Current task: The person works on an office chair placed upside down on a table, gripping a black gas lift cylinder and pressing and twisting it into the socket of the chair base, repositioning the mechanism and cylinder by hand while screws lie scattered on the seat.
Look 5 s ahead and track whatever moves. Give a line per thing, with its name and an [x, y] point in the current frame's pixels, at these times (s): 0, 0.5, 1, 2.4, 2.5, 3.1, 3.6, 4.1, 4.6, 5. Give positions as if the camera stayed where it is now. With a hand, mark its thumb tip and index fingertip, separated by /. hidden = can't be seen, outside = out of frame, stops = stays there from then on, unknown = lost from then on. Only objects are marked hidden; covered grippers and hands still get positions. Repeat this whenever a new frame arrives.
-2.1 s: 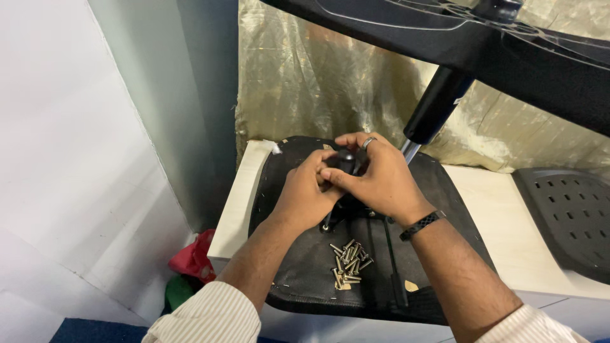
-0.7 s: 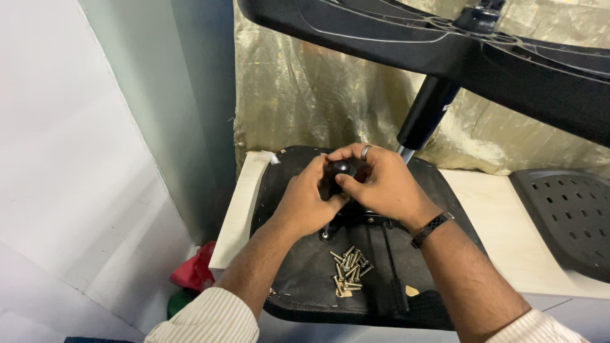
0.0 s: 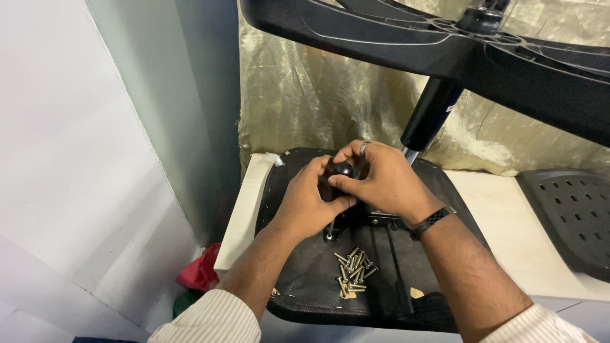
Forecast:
left hand: [348, 198]/[334, 160] [350, 204]/[343, 187] [351, 202]/[333, 194] [346, 195]/[336, 165] [348, 198]/[335, 165] [351, 197]/[332, 156] [345, 197]/[334, 165] [353, 204]/[337, 162] [345, 202]/[338, 190] [347, 206]/[332, 198]
right hand: [336, 183]/[343, 165] [335, 180]/[339, 159] [335, 185]/[345, 171] [341, 182]/[342, 147] [344, 182]/[340, 153] [341, 183]/[340, 161] [334, 184]/[326, 154] [334, 188]/[337, 168] [339, 184]/[332, 160] [333, 191]/[335, 167]

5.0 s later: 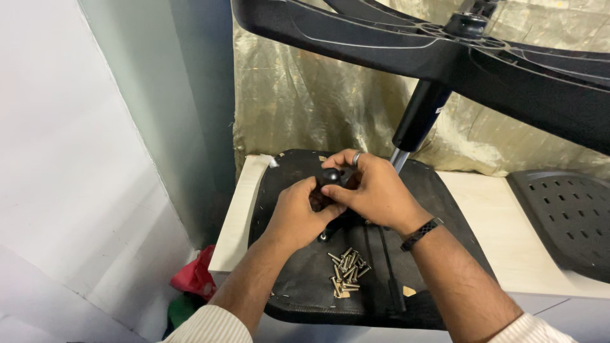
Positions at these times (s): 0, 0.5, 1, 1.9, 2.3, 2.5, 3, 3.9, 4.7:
left hand: [340, 207]/[326, 199] [337, 200]/[329, 181] [338, 200]/[328, 171] [336, 206]/[329, 192] [333, 202]/[330, 182] [335, 204]/[328, 182] [337, 202]/[327, 189] [344, 202]/[333, 184] [337, 203]/[331, 182]
right hand: [326, 192]/[328, 168] [332, 182]/[327, 152] [329, 188]/[334, 168] [328, 189]/[330, 167] [328, 186]/[332, 157] [328, 187]/[334, 166] [328, 185]/[323, 157] [332, 184]/[330, 164] [331, 180]/[333, 159]

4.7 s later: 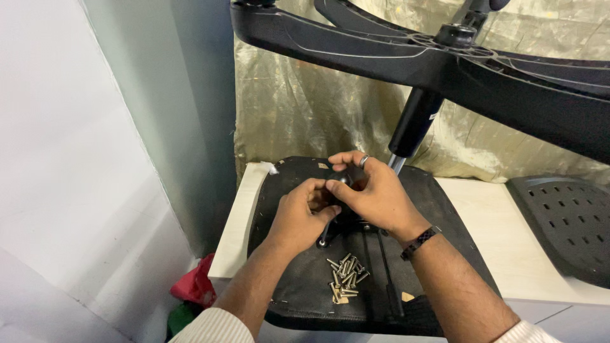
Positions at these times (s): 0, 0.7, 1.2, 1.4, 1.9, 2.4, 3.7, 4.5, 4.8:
left hand: [338, 208]/[332, 188] [336, 210]/[327, 191] [334, 207]/[329, 196] [336, 209]/[330, 188] [339, 208]/[338, 183] [342, 211]/[335, 174] [339, 213]/[332, 186] [335, 207]/[330, 176] [340, 208]/[331, 175]
right hand: [332, 186]/[333, 166] [331, 191]/[327, 172] [325, 192]/[328, 174] [332, 189]/[329, 168] [332, 188]/[332, 169] [321, 200]/[332, 184] [326, 191]/[333, 179] [326, 190]/[332, 173] [325, 186]/[336, 175]

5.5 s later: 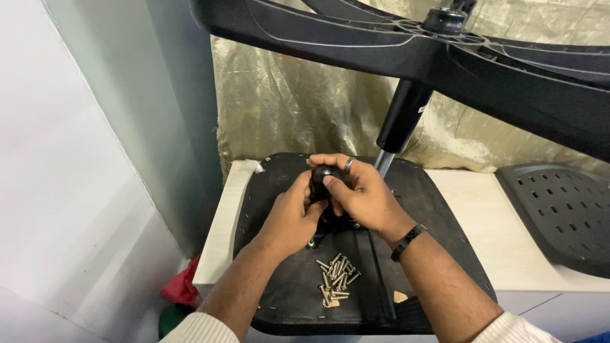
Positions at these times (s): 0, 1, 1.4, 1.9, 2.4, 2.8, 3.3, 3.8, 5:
black-handled screwdriver: [322, 184] [318, 185] [323, 183] [314, 184] [309, 189] [312, 187] [312, 186] [321, 179] [322, 181]
left hand: [324, 204]/[320, 172] [332, 203]/[324, 170] [330, 199]/[315, 166] [321, 193]/[312, 160] [318, 196]/[296, 152] [321, 196]/[308, 161] [325, 203]/[310, 164] [326, 194]/[312, 156] [324, 198]/[316, 157]
right hand: [323, 182]/[312, 163] [322, 180]/[316, 169] [315, 182]/[319, 165] [320, 172]/[318, 159] [307, 187]/[305, 169] [315, 181]/[313, 170] [308, 189]/[312, 174] [316, 183]/[326, 165] [317, 185]/[324, 169]

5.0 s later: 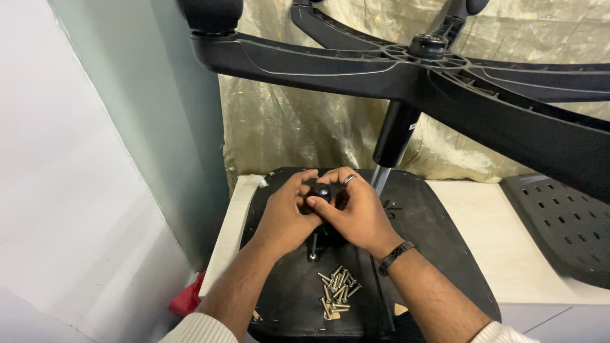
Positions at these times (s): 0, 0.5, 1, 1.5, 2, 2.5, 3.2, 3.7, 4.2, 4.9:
black-handled screwdriver: [319, 196] [321, 202] [318, 200] [316, 202] [324, 202] [314, 205] [320, 203] [315, 202] [323, 201] [286, 201]
left hand: [322, 213]/[314, 173] [323, 216]/[311, 171] [321, 219]/[307, 167] [317, 218]/[307, 176] [327, 220]/[312, 191] [331, 218]/[319, 198] [328, 220]/[318, 196] [328, 218]/[320, 191] [328, 220]/[319, 198] [304, 210]/[297, 204]
right hand: [313, 200]/[321, 185] [321, 205]/[324, 170] [313, 202]/[315, 181] [305, 206]/[321, 190] [310, 203]/[317, 187] [308, 194]/[321, 191] [316, 196]/[333, 190] [309, 197]/[322, 190] [314, 200]/[320, 186] [343, 221]/[347, 224]

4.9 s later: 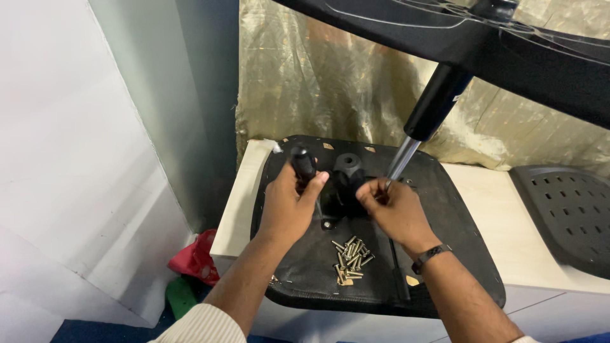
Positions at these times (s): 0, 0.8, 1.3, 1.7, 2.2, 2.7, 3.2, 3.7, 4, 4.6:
black-handled screwdriver: [304, 168] [285, 177] [306, 178] [316, 190] [342, 208] [375, 223] [393, 215] [338, 147] [354, 109] hidden
metal screw: hidden hidden hidden [348, 198] [363, 215] [396, 229] [427, 242] [450, 239] [451, 240] hidden
left hand: [324, 178]/[314, 172] [307, 184]/[298, 175] [325, 186]/[316, 179] [335, 196]/[326, 194] [359, 218]/[355, 212] [404, 241]/[394, 234] [429, 211]/[400, 228] [364, 141]/[340, 129] [399, 100]/[353, 93] [392, 197]/[357, 192]
right hand: [358, 193]/[362, 197] [349, 238]/[347, 238] [347, 234]/[344, 234] [354, 196]/[351, 195] [368, 203]/[361, 202] [390, 247]/[388, 227] [434, 235]/[425, 222] [455, 229]/[446, 220] [458, 231]/[450, 227] [425, 239]/[431, 223]

